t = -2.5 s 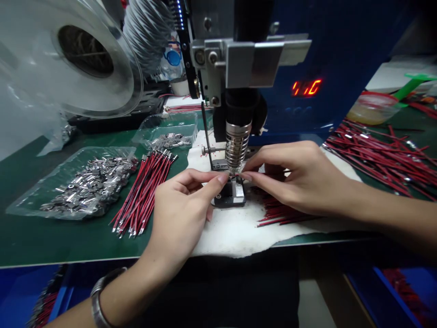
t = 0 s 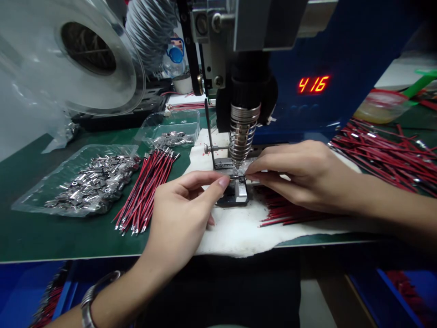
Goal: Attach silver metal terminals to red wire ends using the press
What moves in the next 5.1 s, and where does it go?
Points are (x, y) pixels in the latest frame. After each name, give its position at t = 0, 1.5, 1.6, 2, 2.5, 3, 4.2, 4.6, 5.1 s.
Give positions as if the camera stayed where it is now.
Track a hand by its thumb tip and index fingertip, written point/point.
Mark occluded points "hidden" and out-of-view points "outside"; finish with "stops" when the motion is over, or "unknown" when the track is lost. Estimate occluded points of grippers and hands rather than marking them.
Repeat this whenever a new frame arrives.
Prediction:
red wire: (262, 177) (263, 176) (263, 176) (262, 176) (263, 177) (277, 184) hidden (146, 188) hidden
left hand: (235, 176)/(227, 183) (230, 176)/(227, 183) (228, 175)/(226, 183) (225, 172)/(224, 185) (223, 172)/(223, 183) (213, 172)/(215, 181) unknown
right hand: (256, 177)/(246, 181) (255, 176)/(247, 180) (254, 177)/(247, 180) (254, 176)/(246, 179) (254, 177)/(247, 181) (257, 188)/(264, 195) (266, 186)/(260, 188) (269, 188)/(263, 191) (268, 187)/(264, 194)

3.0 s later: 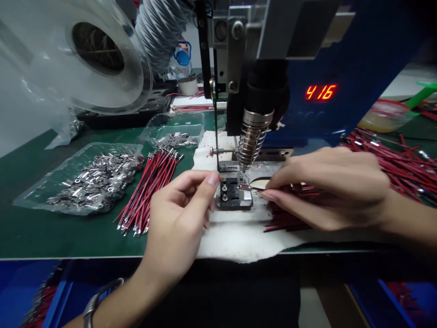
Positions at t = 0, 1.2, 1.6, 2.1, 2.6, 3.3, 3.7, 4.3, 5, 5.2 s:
red wire: (284, 190) hidden (150, 189) hidden hidden hidden hidden hidden hidden hidden
silver metal terminal: hidden hidden hidden hidden hidden (131, 169) hidden hidden (236, 173) (238, 173)
right hand: (264, 193)/(270, 200) (270, 191)/(263, 193) (273, 193)/(267, 196) (272, 192)/(268, 199) (268, 194)/(267, 202) (267, 192)/(266, 200) (264, 188)/(263, 192) (261, 181)/(251, 185) (256, 183)/(248, 186) (256, 183)/(249, 187)

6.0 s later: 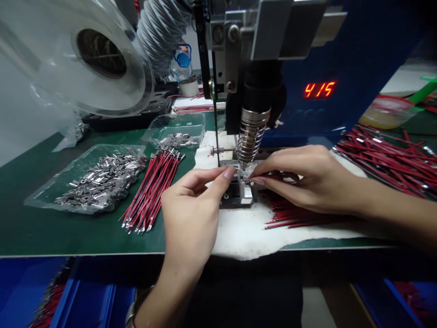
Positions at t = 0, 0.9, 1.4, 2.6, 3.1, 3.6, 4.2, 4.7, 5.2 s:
left hand: (235, 166)/(231, 170) (238, 174)/(234, 178) stops

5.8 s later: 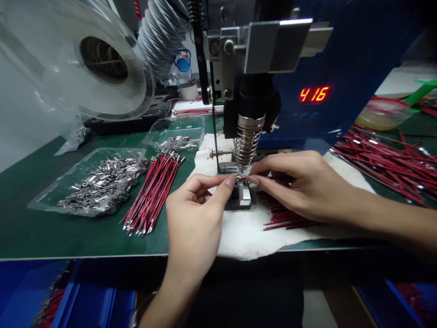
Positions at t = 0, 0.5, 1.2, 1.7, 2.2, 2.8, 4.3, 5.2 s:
left hand: (237, 174)/(232, 180) (237, 175)/(232, 182) (236, 176)/(232, 184) (235, 178)/(233, 185) (234, 176)/(235, 189) (227, 176)/(231, 189) (226, 178)/(231, 191) (225, 177)/(230, 185)

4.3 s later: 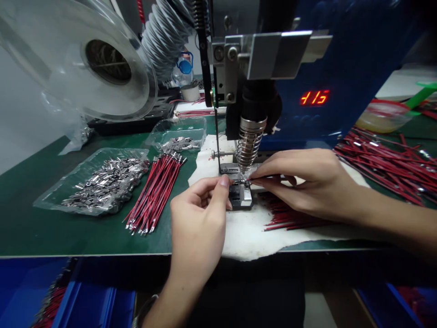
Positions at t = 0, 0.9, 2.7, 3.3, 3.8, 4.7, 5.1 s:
silver metal terminal: (236, 181) (236, 181) (229, 203) (205, 198) hidden hidden hidden
red wire: (266, 181) (266, 181) (263, 231) (226, 247) (131, 224) hidden hidden
black wire: (271, 176) (270, 176) (259, 224) (228, 243) hidden hidden hidden
left hand: (228, 179)/(232, 191) (227, 177)/(232, 186) (273, 274)/(276, 259) (229, 269)/(244, 269) (138, 212)/(129, 224) (108, 173)/(97, 176) (125, 175)/(116, 180)
right hand: (261, 181)/(252, 187) (261, 182)/(251, 186) (255, 215)/(268, 241) (216, 214)/(215, 228) (290, 209)/(293, 199) (292, 205)/(285, 192) (294, 204)/(286, 196)

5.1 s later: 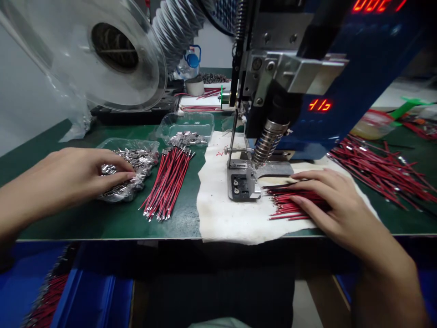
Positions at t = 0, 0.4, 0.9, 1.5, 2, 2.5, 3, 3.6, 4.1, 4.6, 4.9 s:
silver metal terminal: (135, 174) (157, 174) (189, 173) (244, 173) (214, 152) (227, 155) (239, 161) (249, 168) (252, 171) stops
red wire: hidden hidden hidden (294, 193) (297, 179) (293, 172) (280, 171) (275, 175) stops
right hand: (295, 197)/(289, 190) (302, 196)/(298, 192) (272, 212)/(273, 184) (282, 192)/(275, 195) (282, 181)/(283, 185) (283, 179)/(282, 179) (268, 173)/(268, 177) (264, 176)/(263, 180) stops

